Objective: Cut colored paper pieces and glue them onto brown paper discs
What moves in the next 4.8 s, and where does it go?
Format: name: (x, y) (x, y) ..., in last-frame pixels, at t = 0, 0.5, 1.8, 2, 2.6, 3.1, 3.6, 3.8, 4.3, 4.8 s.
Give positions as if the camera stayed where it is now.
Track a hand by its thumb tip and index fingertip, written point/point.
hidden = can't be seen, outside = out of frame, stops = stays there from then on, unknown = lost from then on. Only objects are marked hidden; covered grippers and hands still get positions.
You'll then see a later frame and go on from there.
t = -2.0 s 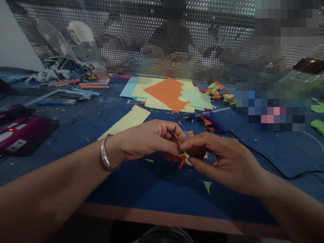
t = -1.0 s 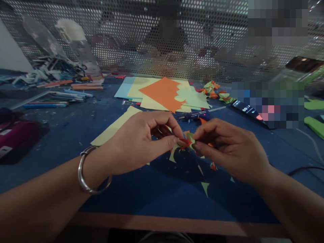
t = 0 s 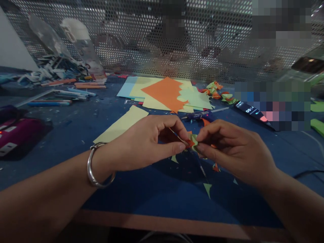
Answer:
left hand: (191, 147)/(189, 143) (190, 147)/(188, 144) (192, 148)/(190, 146) (189, 147)/(190, 146) (188, 141)/(189, 145) (187, 140)/(188, 143) (188, 140)/(189, 145) (186, 139)/(188, 145) (188, 138)/(188, 142) (191, 141)/(190, 143)
right hand: (197, 146)/(200, 144) (197, 147)/(200, 145) (199, 146)/(200, 144) (200, 144)/(200, 144) (202, 141)/(195, 139) (200, 141)/(191, 137) (202, 139)/(191, 138) stops

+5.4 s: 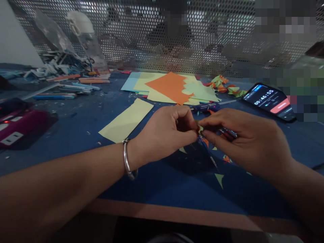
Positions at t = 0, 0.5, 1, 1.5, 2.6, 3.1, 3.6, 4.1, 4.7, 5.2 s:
green and orange folded paper piece: (200, 130) (198, 128) (198, 126) (198, 128) (199, 128) (201, 126) (202, 123) stops
left hand: (195, 135)/(196, 133) (193, 134)/(194, 134) (190, 129)/(202, 123) (190, 130)/(196, 130) (190, 131)/(194, 130) (191, 129)/(194, 127) (196, 127)/(197, 126) (195, 124)/(197, 127) (197, 123)/(200, 129) (196, 126)/(199, 132)
right hand: (209, 130)/(199, 129) (207, 130)/(199, 129) (207, 129)/(202, 129) (208, 129)/(200, 128) (207, 129)/(197, 132) (209, 127)/(199, 130) (209, 125)/(199, 125) (211, 124)/(198, 123) (211, 124)/(204, 120) (212, 125)/(206, 124)

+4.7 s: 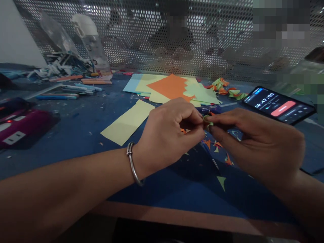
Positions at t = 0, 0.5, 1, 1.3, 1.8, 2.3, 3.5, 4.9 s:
green and orange folded paper piece: (207, 122) (207, 124) (203, 129) (203, 128) (203, 132) (201, 133) (184, 108) (186, 109)
blue hot glue gun: (211, 109) (211, 109) (211, 109) (211, 109) (211, 109) (211, 109) (221, 97) (222, 91)
left hand: (200, 125)/(203, 131) (199, 128)/(202, 134) (196, 130)/(199, 133) (198, 130)/(198, 132) (197, 133)/(198, 134) (196, 133)/(196, 135) (185, 115)/(181, 112) (188, 116)/(181, 114)
right hand: (213, 126)/(207, 122) (214, 128)/(208, 127) (214, 128)/(204, 129) (213, 126)/(204, 129) (209, 129)/(204, 131) (208, 130)/(202, 130) (226, 108)/(235, 100) (234, 106)/(241, 101)

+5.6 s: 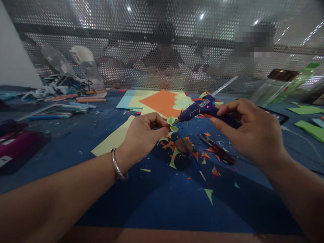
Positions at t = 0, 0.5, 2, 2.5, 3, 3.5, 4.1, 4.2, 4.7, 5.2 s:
green and orange folded paper piece: (173, 124) (173, 123) (162, 110) (173, 120) (174, 122) (175, 124) (183, 135) (184, 136) stops
blue hot glue gun: (202, 107) (202, 107) (203, 113) (198, 121) (195, 121) stops
left hand: (174, 130)/(169, 128) (175, 129)/(169, 129) (167, 117)/(159, 114) (174, 125)/(168, 123) (175, 128)/(169, 124) (176, 130)/(171, 126) (180, 139)/(179, 138) (179, 140)/(180, 140) stops
right hand: (216, 120)/(221, 116) (216, 119)/(222, 116) (211, 121)/(218, 118) (199, 127)/(203, 125) (189, 156)/(185, 155) (189, 152)/(189, 157) (196, 137)/(200, 142) (196, 138)/(200, 143) (195, 141)/(198, 145) (192, 142)/(195, 146)

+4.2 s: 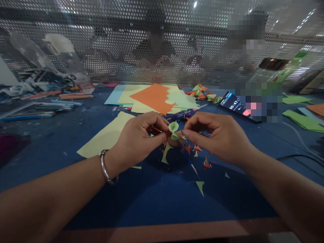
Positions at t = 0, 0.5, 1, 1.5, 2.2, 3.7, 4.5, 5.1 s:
green and orange folded paper piece: (174, 130) (175, 131) (174, 132) (173, 131) (174, 130) (171, 122) (172, 123) (179, 117)
left hand: (169, 135)/(169, 135) (168, 136)/(170, 136) (169, 135)/(170, 137) (168, 135)/(169, 136) (168, 134)/(170, 135) (173, 128)/(166, 127) (171, 131)/(167, 130) (182, 151)/(160, 158)
right hand: (186, 133)/(190, 137) (185, 135)/(189, 140) (182, 137)/(185, 140) (178, 135)/(183, 132) (178, 135)/(185, 134) (179, 132)/(181, 133) (180, 130)/(183, 135) (188, 124)/(190, 129)

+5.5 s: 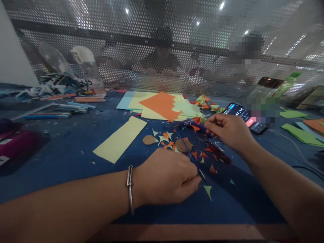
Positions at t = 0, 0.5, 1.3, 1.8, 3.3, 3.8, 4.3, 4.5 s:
green and orange folded paper piece: (204, 114) (215, 107) stops
brown paper disc: (183, 144) (183, 144) (183, 144) (183, 144) (174, 141) (175, 144) (177, 160) (179, 161)
thin blue pen: (193, 159) (193, 159) (193, 159) (193, 159) (202, 153) (206, 159) stops
left hand: (198, 177)/(181, 183) (197, 181)/(182, 186) (155, 124)/(150, 119) (185, 150)/(176, 138) (179, 144)/(172, 136) (178, 142)/(178, 136) (178, 156)/(180, 154) (179, 153)/(182, 149)
right hand: (205, 124)/(208, 128) (215, 102)/(215, 102) (209, 124)/(212, 128) (190, 149)/(200, 153) (196, 135)/(196, 139) (206, 133)/(212, 134) (206, 130)/(208, 129) (205, 129)/(207, 129)

